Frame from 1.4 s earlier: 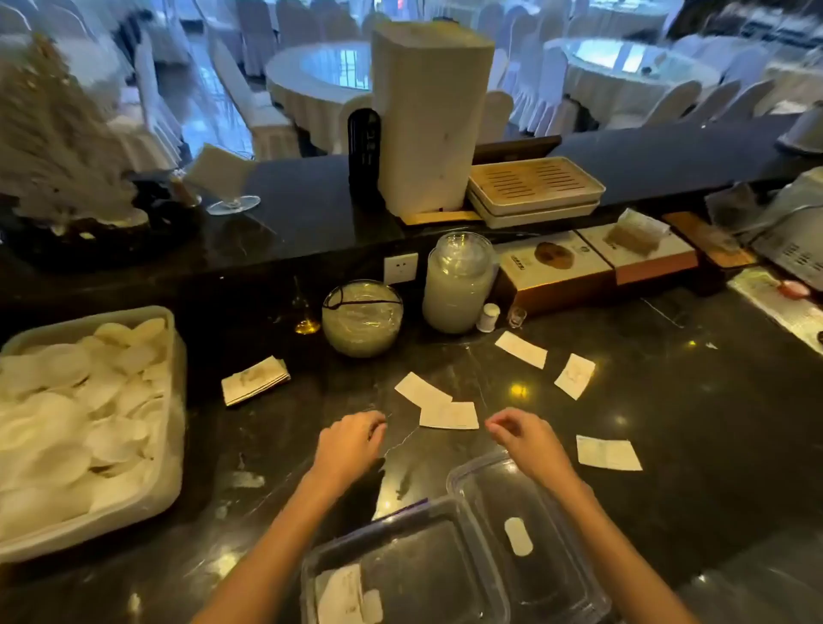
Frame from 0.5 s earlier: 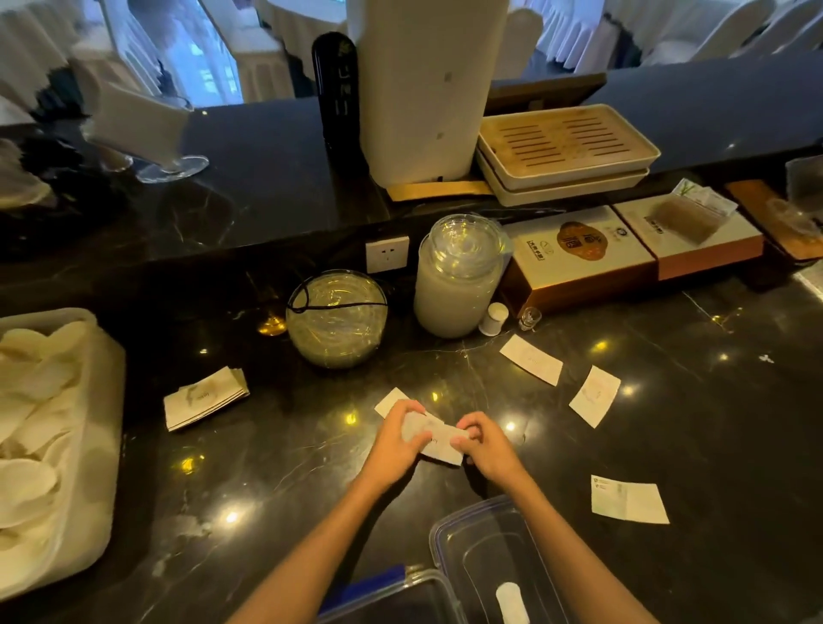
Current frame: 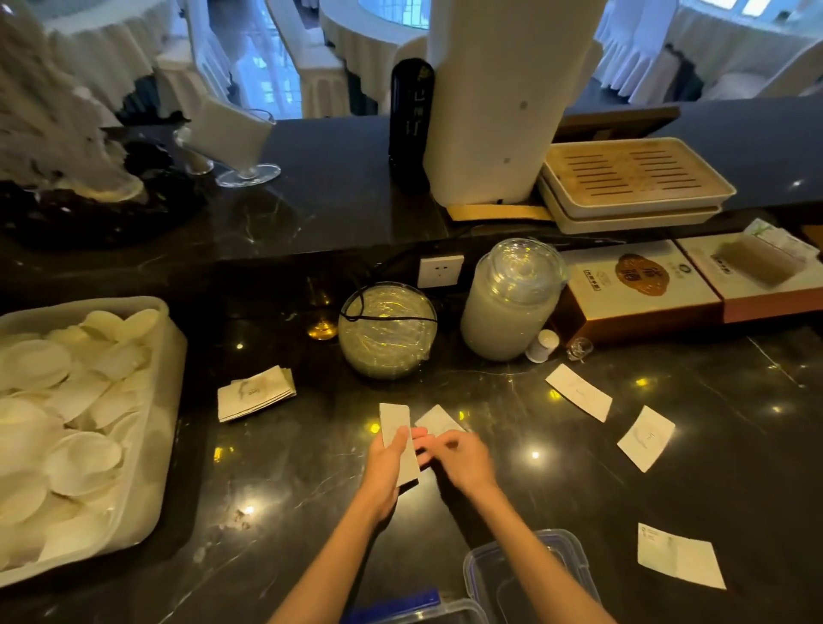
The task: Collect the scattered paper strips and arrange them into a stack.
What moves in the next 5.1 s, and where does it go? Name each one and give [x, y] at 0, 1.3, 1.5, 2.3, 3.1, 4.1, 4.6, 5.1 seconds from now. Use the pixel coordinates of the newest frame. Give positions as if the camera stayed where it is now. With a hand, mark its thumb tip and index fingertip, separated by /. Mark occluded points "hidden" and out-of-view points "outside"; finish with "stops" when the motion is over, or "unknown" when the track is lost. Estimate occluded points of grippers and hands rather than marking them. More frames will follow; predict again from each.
white paper strip: [438, 423] [569, 497] [584, 508] hidden hidden hidden hidden hidden
white paper strip: [680, 556] [668, 554] [671, 555] [543, 449] hidden hidden hidden hidden
white paper strip: [646, 437] [646, 437] [646, 437] [645, 435] [565, 472] [488, 453] hidden hidden
white paper strip: [579, 392] [579, 392] [579, 392] [579, 392] [579, 392] [550, 413] [463, 498] [357, 525]
left hand: [406, 430]/[414, 426] [598, 502]/[597, 469] [623, 509]/[616, 480] [565, 450]/[544, 410] [577, 414]/[609, 451] [503, 415]/[486, 413] [452, 456]/[451, 450] [330, 533]/[323, 500]
right hand: [427, 440]/[427, 449] [694, 576]/[688, 540] [693, 579]/[697, 548] [659, 436]/[663, 445] [583, 447]/[565, 445] [554, 441]/[570, 422] [497, 547]/[488, 528] [392, 542]/[387, 511]

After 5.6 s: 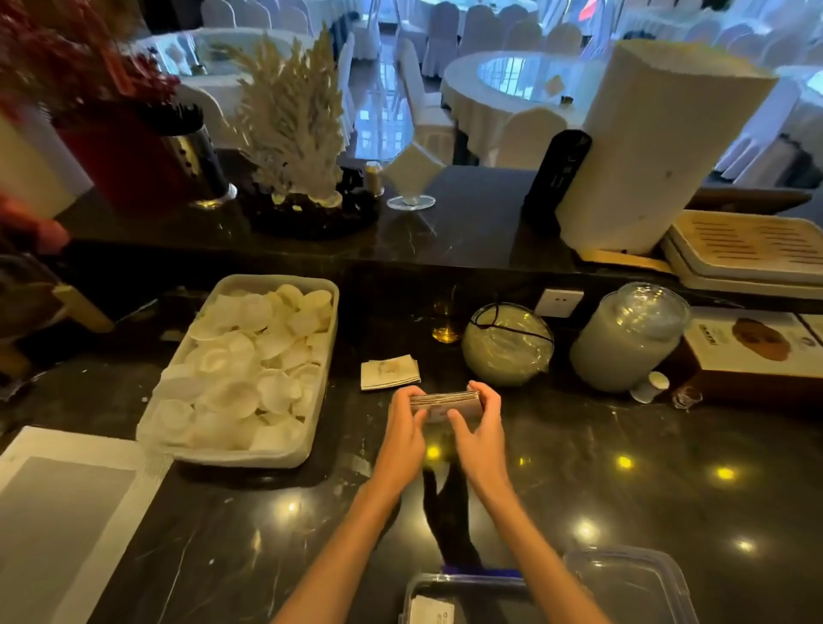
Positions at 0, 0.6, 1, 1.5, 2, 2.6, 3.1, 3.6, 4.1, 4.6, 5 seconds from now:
stack of paper strips: [390, 372] [390, 372] [390, 372] [390, 372] [395, 365] [414, 403] [417, 423] [422, 433] [426, 429] [431, 417] [434, 419]
left hand: [423, 409]/[427, 393] [398, 432]/[399, 408] [397, 433]/[391, 399] [396, 417]/[385, 394] [386, 359]/[366, 357] [410, 411]/[401, 389] [413, 440]/[402, 410] [399, 422]/[409, 425] [409, 405]/[421, 403] [414, 396]/[426, 396] [416, 395]/[429, 399]
right hand: [453, 413]/[472, 380] [430, 431]/[439, 404] [427, 435]/[438, 398] [434, 414]/[438, 394] [416, 357]/[417, 355] [437, 416]/[435, 392] [429, 436]/[442, 396] [438, 417]/[441, 406] [445, 417]/[434, 408] [452, 399]/[443, 398] [455, 406]/[444, 406]

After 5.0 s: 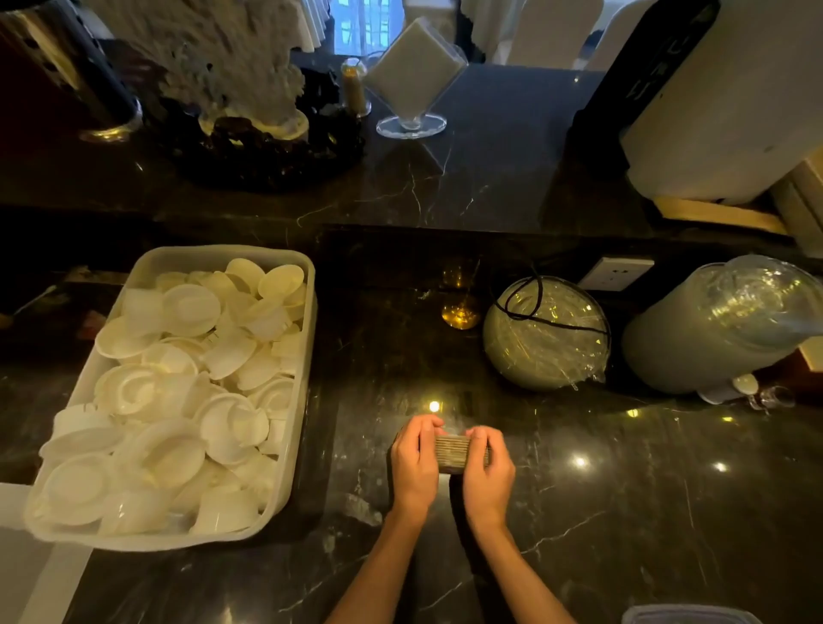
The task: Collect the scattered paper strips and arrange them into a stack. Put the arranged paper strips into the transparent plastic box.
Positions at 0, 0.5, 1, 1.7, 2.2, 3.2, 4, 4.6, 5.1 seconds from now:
stack of paper strips: [451, 452] [443, 470] outside outside outside outside outside stops
left hand: [426, 423]/[444, 425] [411, 436]/[428, 445] [391, 544]/[454, 560] outside outside outside outside outside outside
right hand: [478, 434]/[464, 435] [470, 438]/[456, 457] outside outside outside outside outside outside outside

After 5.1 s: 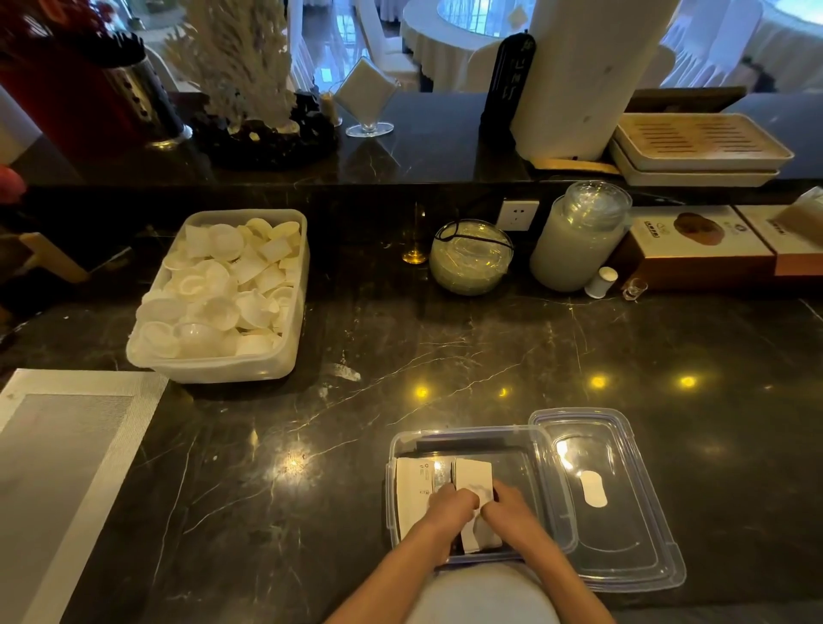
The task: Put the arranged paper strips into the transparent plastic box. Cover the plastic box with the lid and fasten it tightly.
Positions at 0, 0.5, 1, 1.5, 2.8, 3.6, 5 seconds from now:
stack of paper strips: [475, 501] [479, 504] [472, 467] [464, 431] stops
clear plastic lid with label: [603, 495] [603, 495] [603, 495] [607, 496] [530, 423] [479, 487] [480, 487]
left hand: [478, 506]/[477, 493] [469, 500]/[467, 486] [525, 469]/[529, 469] [574, 416]/[567, 404] [452, 429]/[428, 393] [404, 483]/[398, 448] [404, 481]/[398, 439]
right hand: [476, 498]/[464, 481] [495, 495]/[479, 483] [587, 473]/[578, 475] [667, 551]/[682, 551] [616, 457]/[606, 428] [552, 486]/[547, 486] [555, 493]/[553, 481]

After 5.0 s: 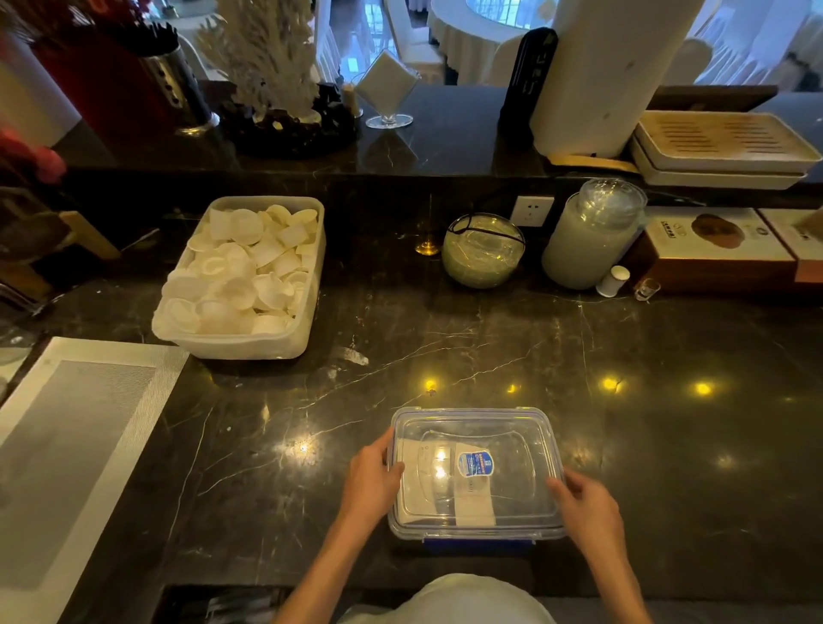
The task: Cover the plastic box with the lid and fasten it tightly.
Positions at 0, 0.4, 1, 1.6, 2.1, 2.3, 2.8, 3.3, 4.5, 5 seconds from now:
clear plastic box with blue latches: [476, 485] [476, 481] [458, 435] [463, 437] [464, 435] [465, 436] [464, 436] [459, 427] [413, 344] [384, 302]
clear plastic lid with label: [476, 471] [476, 471] [458, 428] [463, 430] [463, 429] [465, 428] [464, 428] [459, 419] [412, 332] [383, 289]
left hand: [403, 460]/[400, 420] [400, 475]/[398, 408] [437, 475]/[416, 460] [429, 441]/[407, 426] [426, 433]/[417, 423] [427, 433]/[417, 423] [428, 434]/[421, 421] [432, 436]/[412, 427] [394, 391]/[377, 344] [358, 337]/[355, 296]
right hand: [549, 481]/[548, 470] [550, 481]/[555, 466] [469, 414]/[498, 381] [485, 424]/[509, 388] [483, 422]/[505, 389] [504, 425]/[531, 402] [504, 433]/[527, 426] [510, 409]/[515, 405] [446, 361]/[467, 329] [407, 325]/[422, 289]

